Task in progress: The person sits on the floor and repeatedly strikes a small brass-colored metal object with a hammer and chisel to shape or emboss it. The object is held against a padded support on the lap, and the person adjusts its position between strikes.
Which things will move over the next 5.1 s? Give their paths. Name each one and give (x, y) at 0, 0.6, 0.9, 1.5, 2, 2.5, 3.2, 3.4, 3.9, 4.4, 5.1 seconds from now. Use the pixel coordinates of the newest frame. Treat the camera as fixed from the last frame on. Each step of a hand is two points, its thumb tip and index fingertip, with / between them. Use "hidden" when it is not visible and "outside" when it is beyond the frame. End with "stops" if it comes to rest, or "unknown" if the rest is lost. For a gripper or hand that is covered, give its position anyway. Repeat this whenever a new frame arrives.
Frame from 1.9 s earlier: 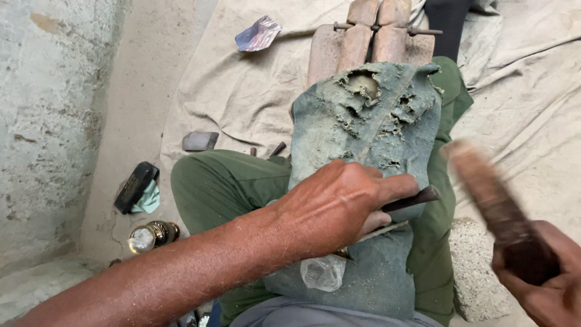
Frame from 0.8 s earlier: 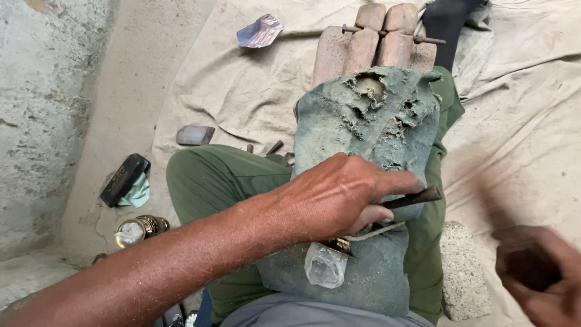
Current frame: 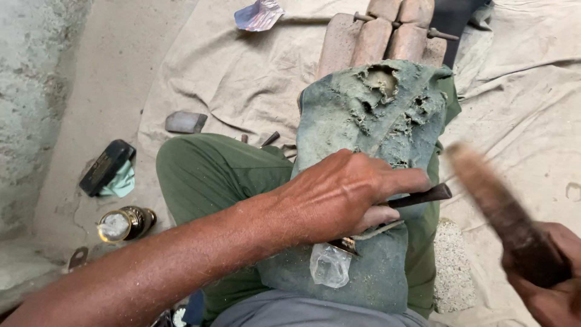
dark metal chisel: (418, 198) (414, 193) (412, 190) (411, 188) (408, 187) (402, 186) (393, 175) (391, 180) (388, 173) (379, 167) (368, 168)
wooden mallet stick: (507, 216) (556, 278) (559, 228) outside outside outside outside outside outside hidden hidden
engraved brass vase: (347, 243) (348, 234) (348, 235) (351, 229) (349, 227) (348, 225) (349, 222) (347, 223) (352, 219) (349, 219) (344, 217)
left hand: (397, 223)/(432, 185) (395, 216)/(426, 181) (390, 218)/(418, 182) (388, 217)/(416, 181) (388, 218)/(417, 172) (383, 218)/(413, 170) (378, 211)/(399, 161) (376, 211)/(397, 161) (374, 209)/(392, 158) (368, 206)/(384, 155) (356, 204)/(368, 153)
right hand: (501, 263)/(518, 240) (523, 264)/(533, 250) (538, 262)/(542, 236) (550, 262)/(568, 240) (575, 263)/outside outside outside outside outside outside outside

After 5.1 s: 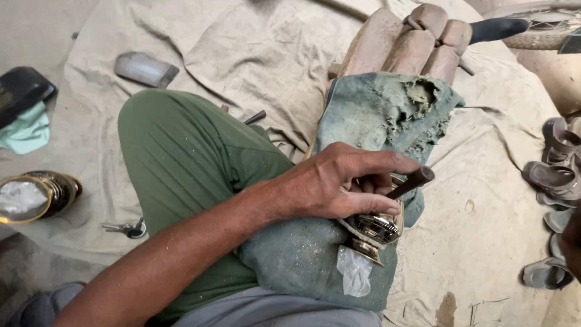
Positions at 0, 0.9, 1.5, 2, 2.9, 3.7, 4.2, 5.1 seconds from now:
dark metal chisel: (409, 184) (402, 198) (440, 205) (436, 211) (369, 219) (380, 188) (452, 220) (443, 228)
wooden mallet stick: hidden (434, 222) (480, 264) (446, 226) (384, 253) (364, 253) (443, 279) (451, 270)
engraved brass vase: (375, 227) (385, 235) (383, 238) (378, 242) (388, 219) (389, 218) (379, 260) (371, 255)
left hand: (390, 216)/(413, 170) (399, 226)/(408, 187) (422, 229)/(453, 194) (413, 233)/(450, 200) (362, 232)/(373, 209) (381, 221)/(382, 190) (433, 243)/(453, 222) (417, 231)/(454, 220)
right hand: (537, 237)/(548, 226) (397, 266)/(405, 240) (435, 265)/(458, 250) (438, 259)/(452, 245) (377, 270)/(383, 256) (356, 269)/(377, 242) (385, 287)/(405, 282) (430, 263)/(427, 264)

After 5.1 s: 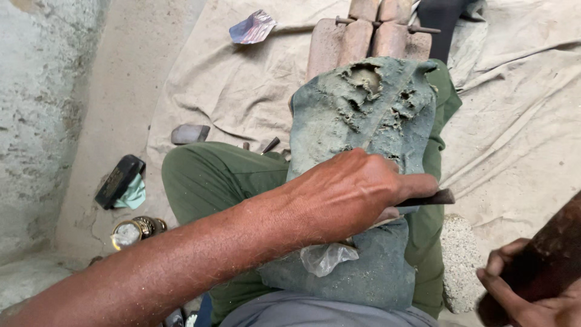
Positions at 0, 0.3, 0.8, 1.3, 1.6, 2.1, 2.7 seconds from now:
dark metal chisel: (425, 199) (419, 193) (416, 190) (414, 188) (411, 184) (408, 181) (405, 183)
wooden mallet stick: (542, 262) (499, 224) (552, 199) (566, 262) outside outside outside
left hand: (395, 208)/(435, 186) (396, 217)/(428, 179) (393, 217)/(426, 180) (393, 213)/(425, 179) (392, 212)/(420, 175) (392, 208)/(418, 168) (387, 207)/(410, 170)
right hand: (505, 254)/(504, 257) (500, 260)/(507, 256) (509, 249)/(528, 234) (522, 252)/(545, 241) (523, 252)/(542, 239) (535, 240)/(571, 215) (547, 243)/(564, 230)

